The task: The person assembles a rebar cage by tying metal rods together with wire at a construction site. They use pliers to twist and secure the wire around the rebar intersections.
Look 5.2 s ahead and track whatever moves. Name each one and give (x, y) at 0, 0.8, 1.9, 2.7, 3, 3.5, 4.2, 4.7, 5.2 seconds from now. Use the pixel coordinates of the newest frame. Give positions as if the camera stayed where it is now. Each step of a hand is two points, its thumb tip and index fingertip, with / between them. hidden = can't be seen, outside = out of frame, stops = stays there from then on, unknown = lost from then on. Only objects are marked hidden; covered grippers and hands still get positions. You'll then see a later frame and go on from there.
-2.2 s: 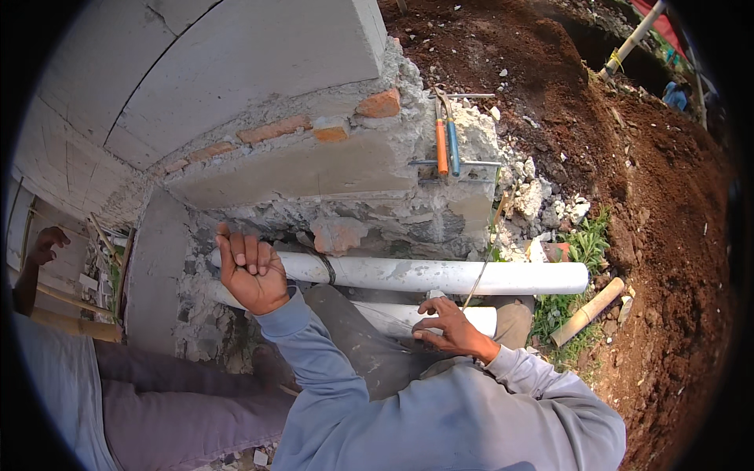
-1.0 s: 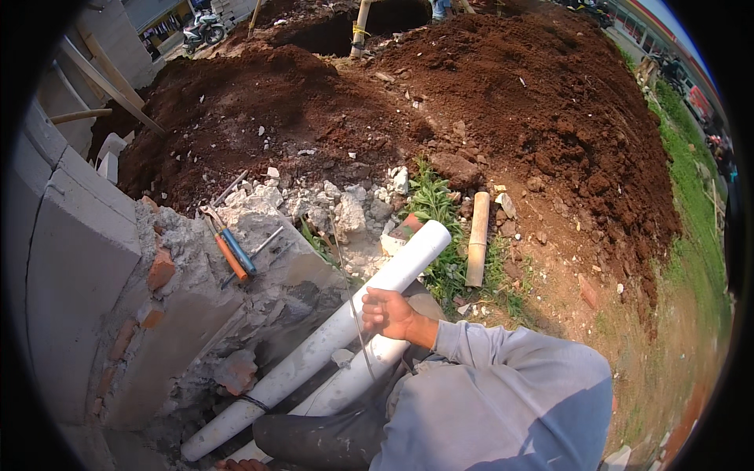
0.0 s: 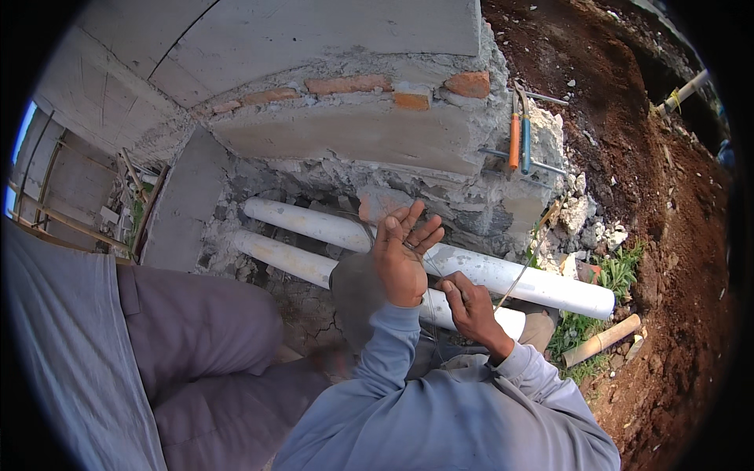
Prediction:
bunch of thin tie wire: (429, 268) (426, 289) (421, 284) (434, 270) (419, 292) (417, 293) (421, 277) (411, 293) (413, 288)
left hand: (387, 219)/(406, 210) (356, 209)/(369, 200) (283, 169)/(289, 160) (326, 180)/(344, 170) (317, 182)/(329, 174) (332, 186)/(346, 179) (391, 241)/(413, 257) (340, 236)/(369, 251) (346, 238)/(372, 255)
right hand: (450, 286)/(442, 285) (449, 303)/(446, 293) (493, 323)/(473, 328) (474, 319)/(470, 305) (464, 335)/(468, 356) (444, 332)/(461, 349) (434, 288)/(439, 300) (444, 296)/(446, 303) (438, 301)/(443, 323)

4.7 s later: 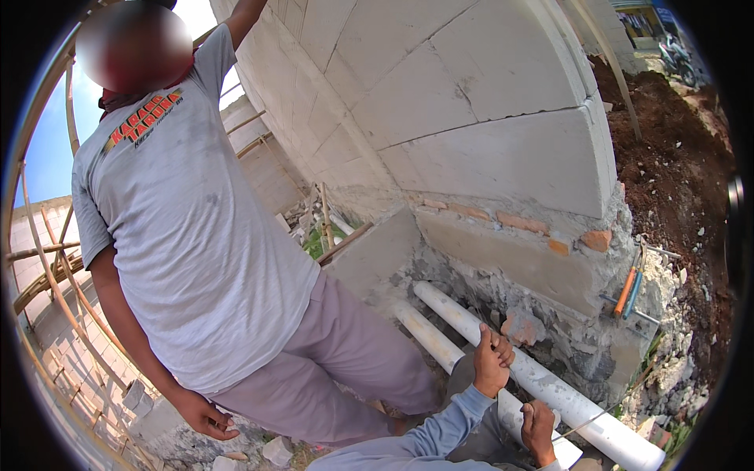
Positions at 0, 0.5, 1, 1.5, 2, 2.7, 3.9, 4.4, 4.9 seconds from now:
bunch of thin tie wire: (507, 390) (510, 388) (506, 372) (560, 371) (531, 394) (533, 380) (523, 397) (538, 377) (546, 377)
left hand: (480, 327)/(494, 345) (483, 329)/(494, 349) (456, 315)/(470, 325) (548, 292)/(560, 312) (509, 302)/(515, 319) (493, 311)/(508, 319) (496, 308)/(507, 318) (503, 310)/(515, 318) (496, 311)/(508, 316)
right hand: (528, 406)/(527, 414) (522, 410)/(515, 431) (521, 396)/(524, 410) (556, 402)/(555, 415) (531, 428)/(526, 454) (552, 425)/(548, 424) (554, 446)/(544, 455) (563, 432)/(560, 429) (574, 424)/(572, 426)

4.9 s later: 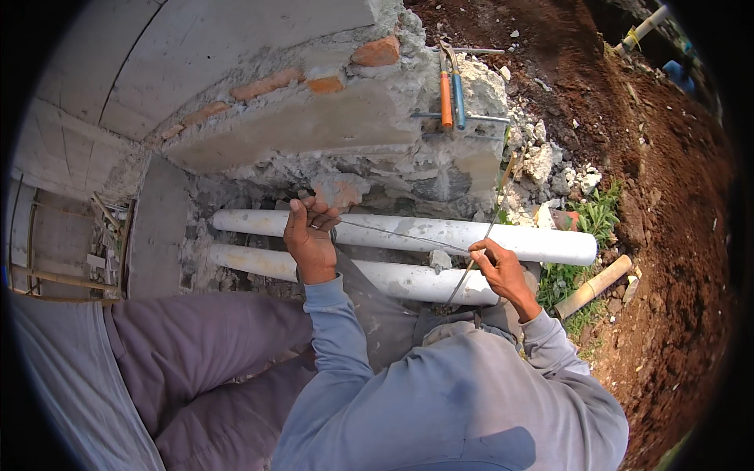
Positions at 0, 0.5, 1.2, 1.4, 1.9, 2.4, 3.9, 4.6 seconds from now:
bunch of thin tie wire: (401, 234) (410, 217) (391, 271) (418, 239) (403, 246) (419, 263) (502, 142) (500, 143)
left hand: (290, 203)/(308, 197) (289, 204)/(307, 200) (278, 204)/(297, 211) (297, 210)/(314, 210) (268, 213)/(285, 211) (337, 209)/(360, 211) (465, 282)/(453, 278) (465, 284)/(453, 278)
right hand: (472, 260)/(470, 261) (485, 240)/(484, 244) (462, 301)/(465, 319) (489, 251)/(494, 257) (474, 266)/(485, 279) (452, 281)/(447, 277) (505, 158)/(499, 161) (502, 161)/(497, 166)

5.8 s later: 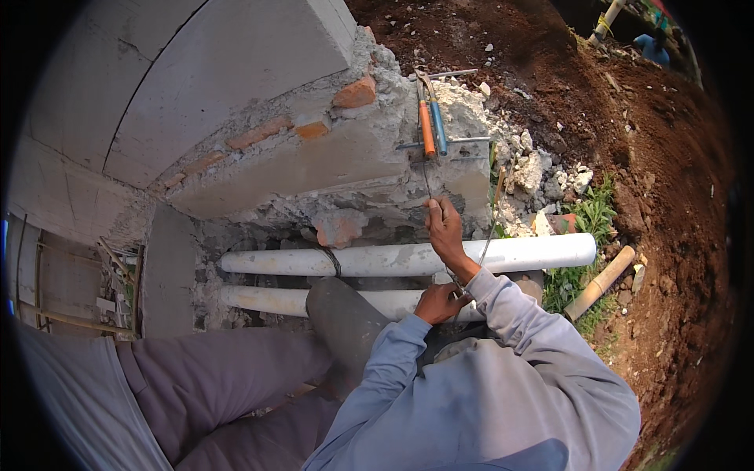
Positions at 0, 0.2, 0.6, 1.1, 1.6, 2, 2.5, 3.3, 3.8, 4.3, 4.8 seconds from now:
bunch of thin tie wire: (428, 188) (414, 196) (366, 256) (344, 245) (342, 249) (341, 253) (372, 255) stops
long steel rod with hooked end: (487, 244) (487, 244) (487, 244) (487, 244) (487, 244) (487, 244) (487, 244) (487, 244) (522, 217) (579, 126) (587, 116)
left hand: (468, 299)/(457, 295) (473, 300)/(459, 297) (464, 311)/(458, 297) (455, 310)/(454, 285) (455, 307)/(453, 287) (458, 309)/(457, 292) (462, 301)/(452, 300) (452, 292)/(444, 297) (456, 303)/(452, 304) (430, 199)/(413, 184) (450, 167)/(432, 150)
right hand: (434, 202)/(427, 207) (425, 224)/(420, 225) (384, 264)/(377, 255) (369, 264)/(358, 246) (363, 265)/(358, 249) (373, 276)/(370, 263) (457, 232)/(464, 229) (466, 235)/(475, 223) (495, 225)/(484, 222) (545, 134)/(535, 132) (521, 105)/(515, 103)

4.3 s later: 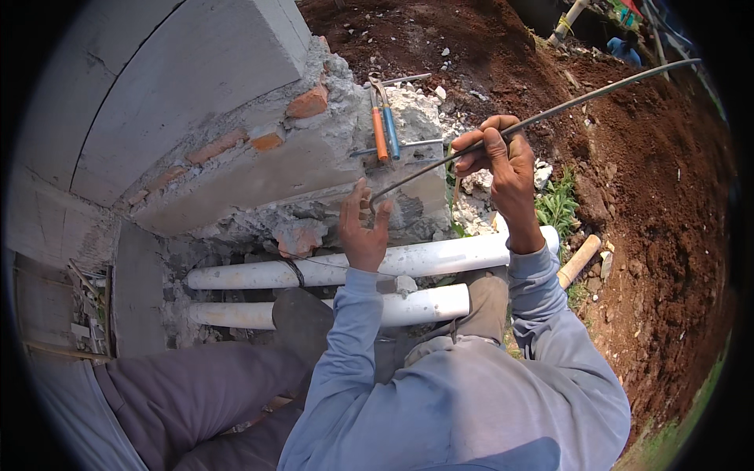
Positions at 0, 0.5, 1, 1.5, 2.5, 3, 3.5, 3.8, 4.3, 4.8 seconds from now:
long steel rod with hooked end: (530, 120) (537, 109) (538, 101) (565, 62) outside outside (378, 54) (371, 57) (328, 63) (380, 46)
left hand: (384, 202)/(367, 188) (404, 170)/(386, 155) (398, 191)/(391, 182) (385, 218)/(385, 216) (377, 197)/(382, 198) (381, 202)/(385, 202) (384, 208)/(387, 206) stops
right hand: (495, 130)/(484, 129) (469, 103)/(464, 102) (442, 101)/(436, 100) (424, 105)/(420, 107) (367, 101)/(363, 94) (388, 107)/(387, 107) (366, 87)/(371, 76) (361, 79)/(366, 67) (338, 98)/(337, 87) (391, 45)/(384, 34)

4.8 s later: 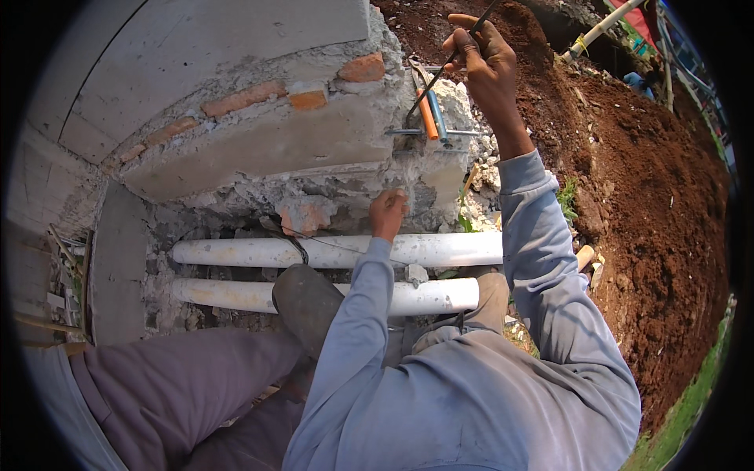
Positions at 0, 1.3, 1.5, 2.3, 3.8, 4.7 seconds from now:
long steel rod with hooked end: (474, 29) (646, 287) (585, 323) (458, 363) (360, 457) hidden
coil of dark wire: hidden hidden hidden (405, 434) (365, 441) (384, 431)
left hand: (402, 193)/(402, 192) (401, 229)/(393, 227) (402, 230)/(394, 226) (392, 229)/(382, 222) (377, 447)/(374, 449) (391, 426)/(381, 428)
right hand: (463, 32)/(455, 20) (618, 305)/(614, 302) (555, 354)/(552, 355) (427, 415)/(430, 419) (417, 228)/(424, 219) (423, 219)/(431, 209)

